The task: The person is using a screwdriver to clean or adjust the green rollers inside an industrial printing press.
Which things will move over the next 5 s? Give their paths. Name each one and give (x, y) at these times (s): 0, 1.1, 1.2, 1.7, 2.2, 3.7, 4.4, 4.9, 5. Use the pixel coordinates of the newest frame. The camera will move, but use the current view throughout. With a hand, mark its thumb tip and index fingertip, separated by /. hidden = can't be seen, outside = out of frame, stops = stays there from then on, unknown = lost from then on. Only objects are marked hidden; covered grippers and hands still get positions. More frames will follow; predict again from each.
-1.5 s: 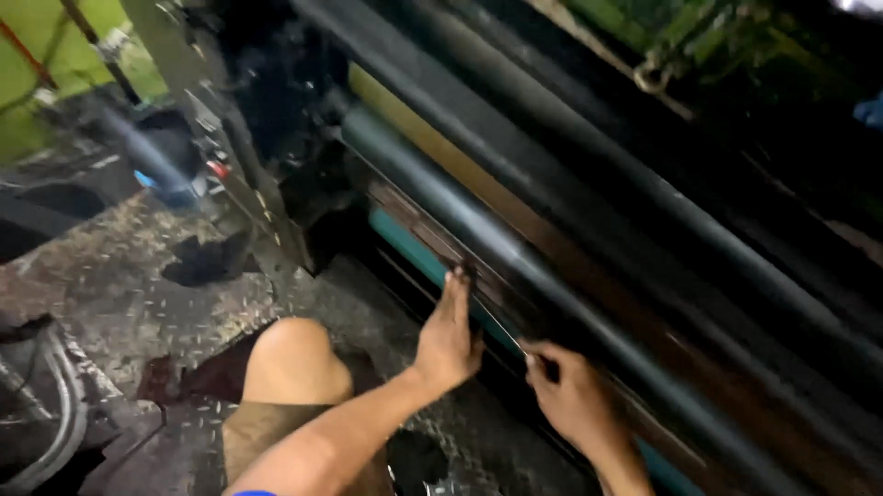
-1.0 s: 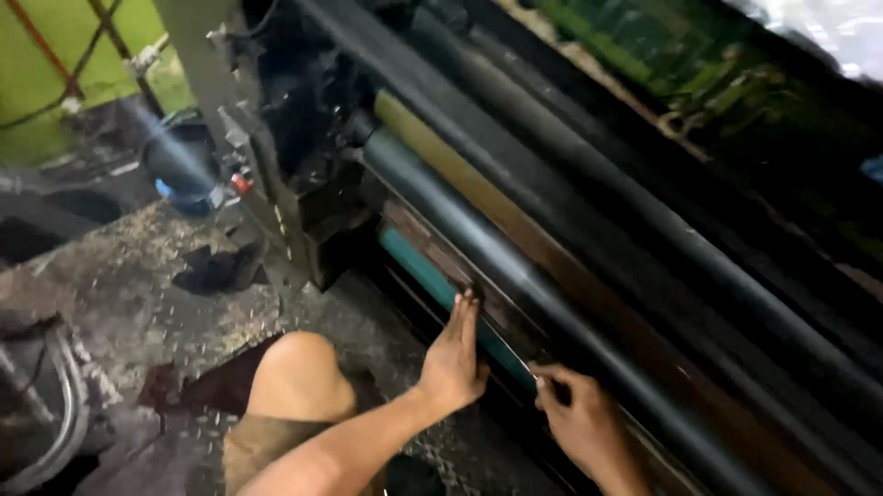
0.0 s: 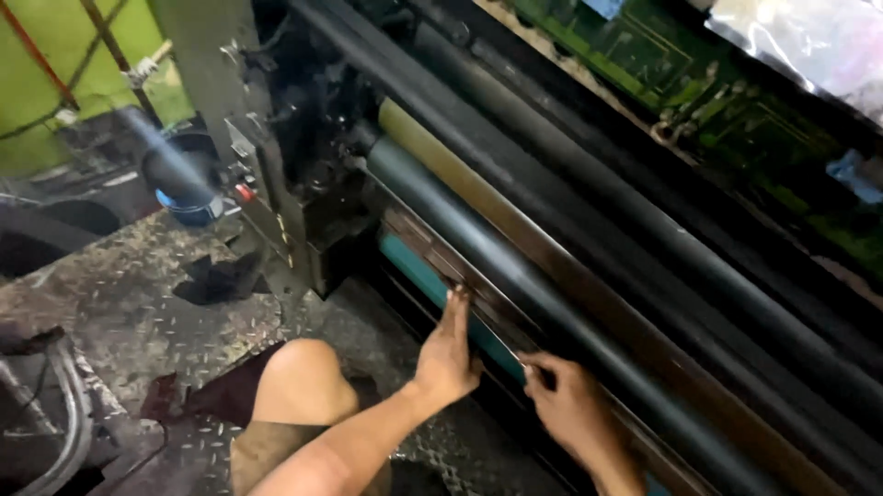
screwdriver with dark handle: (512, 353) (553, 406) (553, 409) (556, 402) (566, 420) (623, 464) (625, 467) (617, 456) (620, 454)
left hand: (473, 362)/(464, 294) (516, 363)/(519, 346) (516, 362)/(518, 346) (509, 359)/(516, 348) (520, 378)/(532, 358) (560, 405)/(571, 394) (553, 408)/(573, 392) (549, 401)/(566, 383) (551, 401)/(565, 383)
right hand: (530, 372)/(522, 361) (567, 444)/(562, 418) (568, 440)/(562, 420) (569, 427)/(563, 411) (583, 455)/(578, 432) outside/(638, 482) outside/(640, 484) (635, 492)/(629, 471) (636, 489)/(631, 471)

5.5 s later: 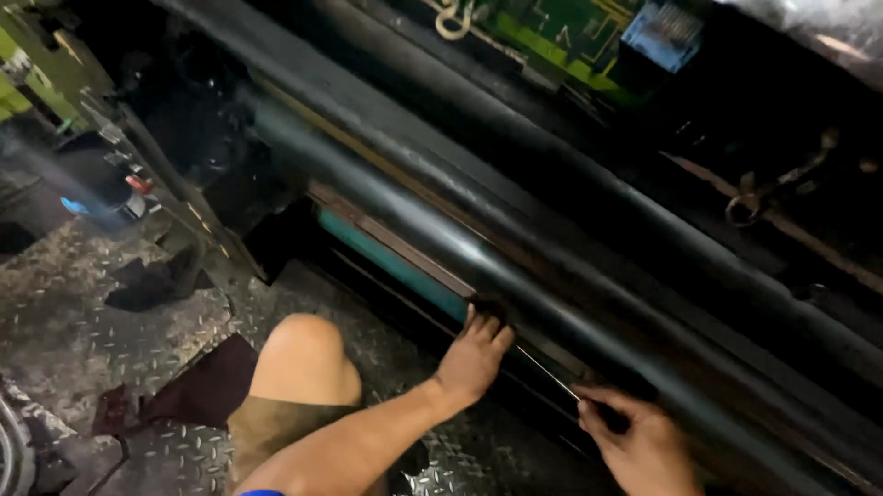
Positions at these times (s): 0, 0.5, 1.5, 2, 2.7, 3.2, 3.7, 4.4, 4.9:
screwdriver with dark handle: (566, 387) (566, 382) (552, 373) (545, 374) (531, 369) (518, 358) (515, 343) (507, 337) (501, 336)
left hand: (499, 352)/(510, 333) (494, 345)/(506, 326) (489, 339)/(498, 319) (486, 341)/(496, 320) (469, 330)/(480, 310) (463, 325)/(469, 301) (456, 310)/(464, 291) (451, 310)/(459, 285) (451, 313)/(456, 283)
right hand: (586, 419)/(584, 404) (585, 410)/(578, 393) (575, 408)/(570, 388) (565, 409)/(563, 392) (550, 397)/(546, 379) (536, 386)/(533, 369) (531, 369)/(527, 356) (528, 360)/(523, 351) (523, 361)/(518, 346)

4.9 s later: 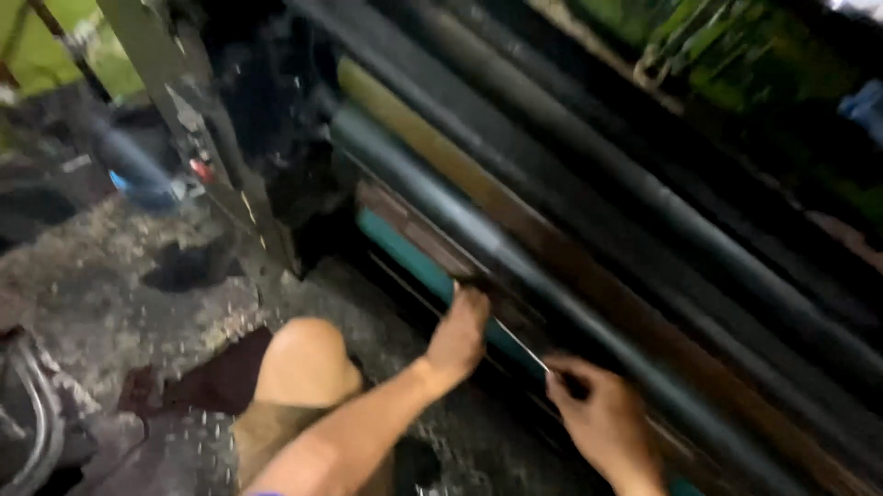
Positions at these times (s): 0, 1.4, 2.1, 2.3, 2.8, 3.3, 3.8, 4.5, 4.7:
screwdriver with dark handle: (537, 361) (531, 361) (507, 358) (528, 356) (504, 338) (506, 335) (506, 326) stops
left hand: (484, 332)/(493, 302) (475, 317)/(483, 304) (467, 334)/(477, 317) (470, 321)/(478, 299) (459, 306)/(465, 286) (462, 301)/(468, 282) (460, 306)/(464, 279) (455, 294)/(460, 278) (453, 293)/(458, 278)
right hand: (558, 389)/(553, 373) (546, 386)/(542, 374) (521, 380)/(520, 371) (540, 386)/(536, 367) (516, 355)/(514, 342) (522, 355)/(518, 343) (520, 350)/(516, 339) (517, 343)/(515, 334) (515, 342)/(514, 333)

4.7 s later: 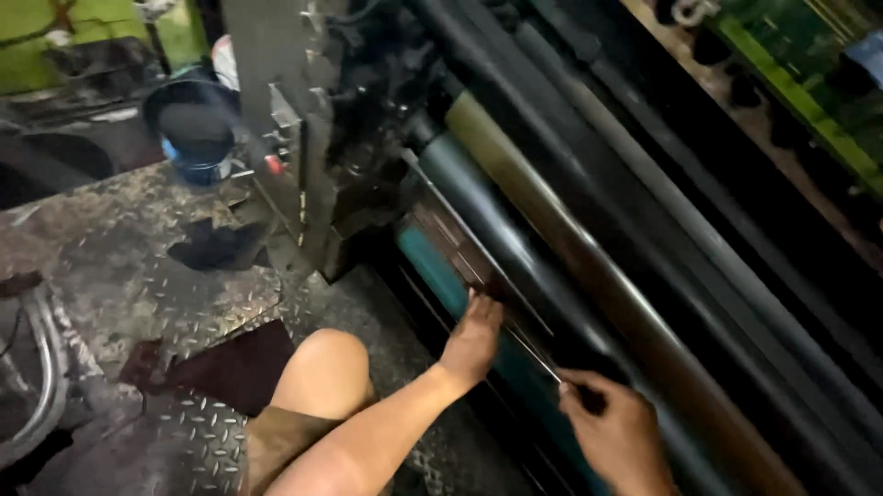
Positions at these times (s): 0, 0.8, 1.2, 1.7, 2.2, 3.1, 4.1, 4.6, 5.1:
screwdriver with dark handle: (550, 372) (538, 363) (529, 359) (537, 361) (538, 370) (526, 346) (514, 349) (500, 337) (505, 346)
left hand: (493, 326)/(501, 312) (485, 321)/(496, 298) (489, 331)/(499, 313) (496, 318)/(504, 302) (492, 324)/(501, 310) (481, 308)/(492, 291) (475, 305)/(489, 291) (471, 298)/(481, 283) (474, 300)/(485, 289)
right hand: (564, 396)/(561, 385) (555, 389)/(552, 374) (544, 386)/(542, 374) (550, 387)/(550, 370) (550, 391)/(549, 375) (539, 370)/(535, 360) (526, 364)/(517, 354) (511, 360)/(505, 350) (517, 367)/(511, 356)

